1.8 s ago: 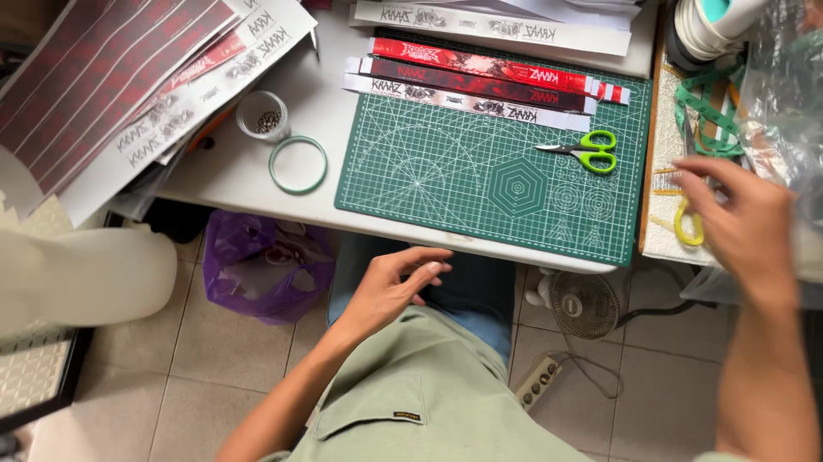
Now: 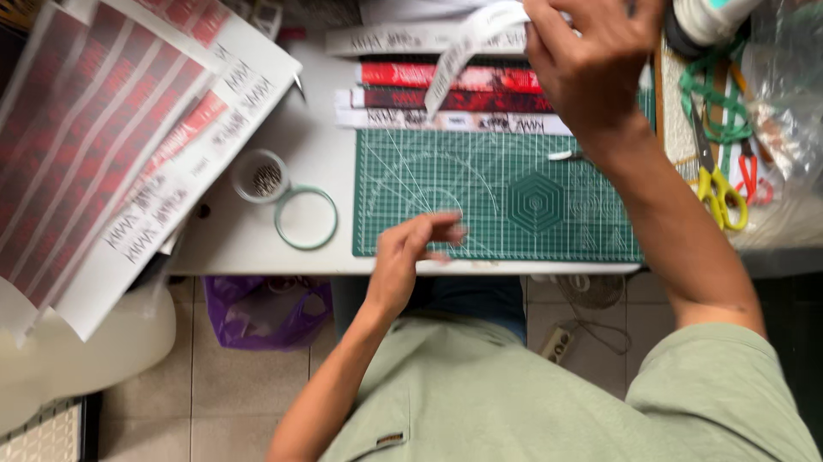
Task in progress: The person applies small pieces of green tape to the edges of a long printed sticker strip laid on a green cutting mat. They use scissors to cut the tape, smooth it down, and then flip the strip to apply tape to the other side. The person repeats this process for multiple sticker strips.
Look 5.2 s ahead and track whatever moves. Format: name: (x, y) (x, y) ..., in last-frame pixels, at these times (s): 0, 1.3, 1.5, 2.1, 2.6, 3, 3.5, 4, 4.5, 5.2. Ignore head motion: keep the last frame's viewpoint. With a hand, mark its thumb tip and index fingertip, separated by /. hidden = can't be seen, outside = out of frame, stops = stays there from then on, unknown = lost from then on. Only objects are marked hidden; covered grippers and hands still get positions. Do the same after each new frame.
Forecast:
white printed paper strip: (478, 26) (497, 214) (502, 210) stops
left hand: (429, 222)/(457, 207) (397, 196)/(382, 176) (384, 194)/(350, 169) (486, 249)/(462, 198) (470, 240)/(443, 191) (390, 228)/(357, 185) (427, 241)/(394, 199) (441, 261)/(405, 208) (442, 257)/(407, 206) (436, 253)/(406, 203)
right hand: (549, 36)/(533, 12) (594, 245)/(602, 226) (596, 235)/(607, 212) (584, 234)/(591, 213) (595, 227)/(603, 208) (634, 235)/(654, 204) (581, 216)/(593, 197) (571, 227)/(585, 193) (574, 229)/(579, 199) (575, 232)/(578, 203)

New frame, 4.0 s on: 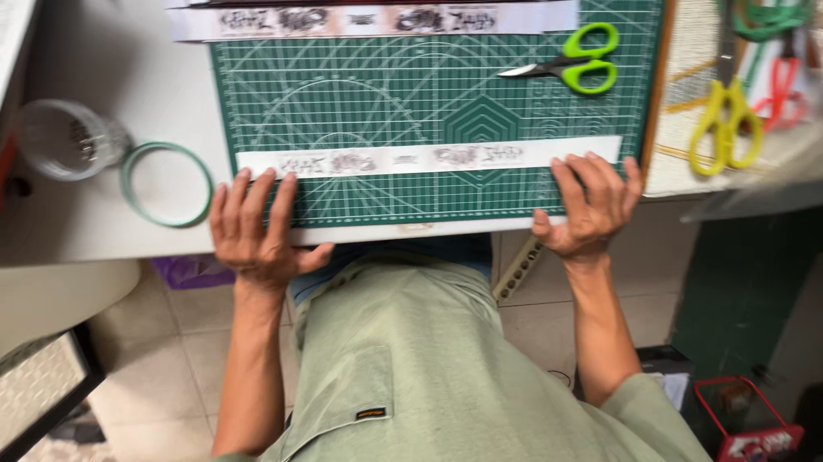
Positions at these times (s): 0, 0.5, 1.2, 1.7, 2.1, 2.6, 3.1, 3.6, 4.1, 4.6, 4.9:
left hand: (347, 232)/(298, 158) (345, 230)/(300, 155) (333, 230)/(298, 152) (335, 229)/(300, 151) (341, 226)/(302, 148) (334, 237)/(291, 172) (332, 241)/(295, 177) (331, 240)/(293, 175) (337, 239)/(296, 175) (342, 240)/(299, 174) (345, 232)/(299, 164)
right hand: (512, 186)/(541, 129) (518, 185)/(536, 131) (522, 186)/(535, 135) (527, 178)/(538, 129) (531, 179)/(540, 128) (539, 187)/(551, 136) (549, 183)/(544, 135) (546, 187)/(547, 136) (546, 185)/(548, 136) stops

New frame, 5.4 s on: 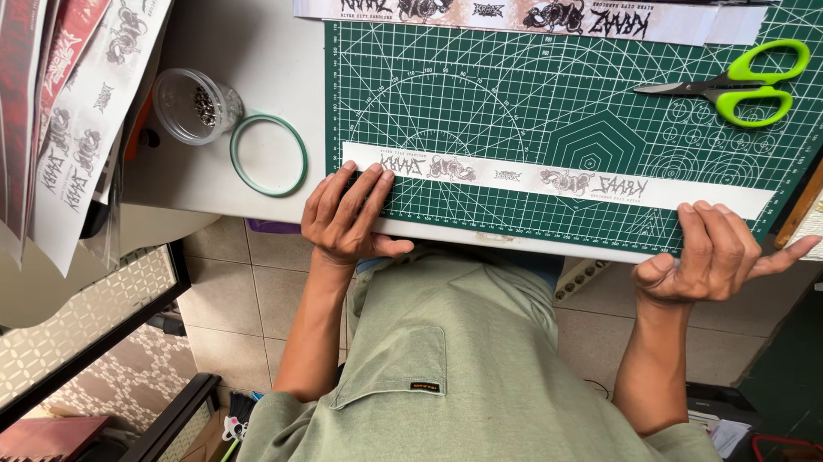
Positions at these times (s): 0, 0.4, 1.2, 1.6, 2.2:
left hand: (441, 237)/(407, 151) (443, 240)/(407, 152) (436, 236)/(397, 144) (416, 262)/(379, 172) (430, 221)/(398, 180)
right hand: (658, 226)/(675, 164) (659, 224)/(675, 160) (656, 225)/(685, 158) (654, 243)/(699, 176) (484, 296)/(497, 262)

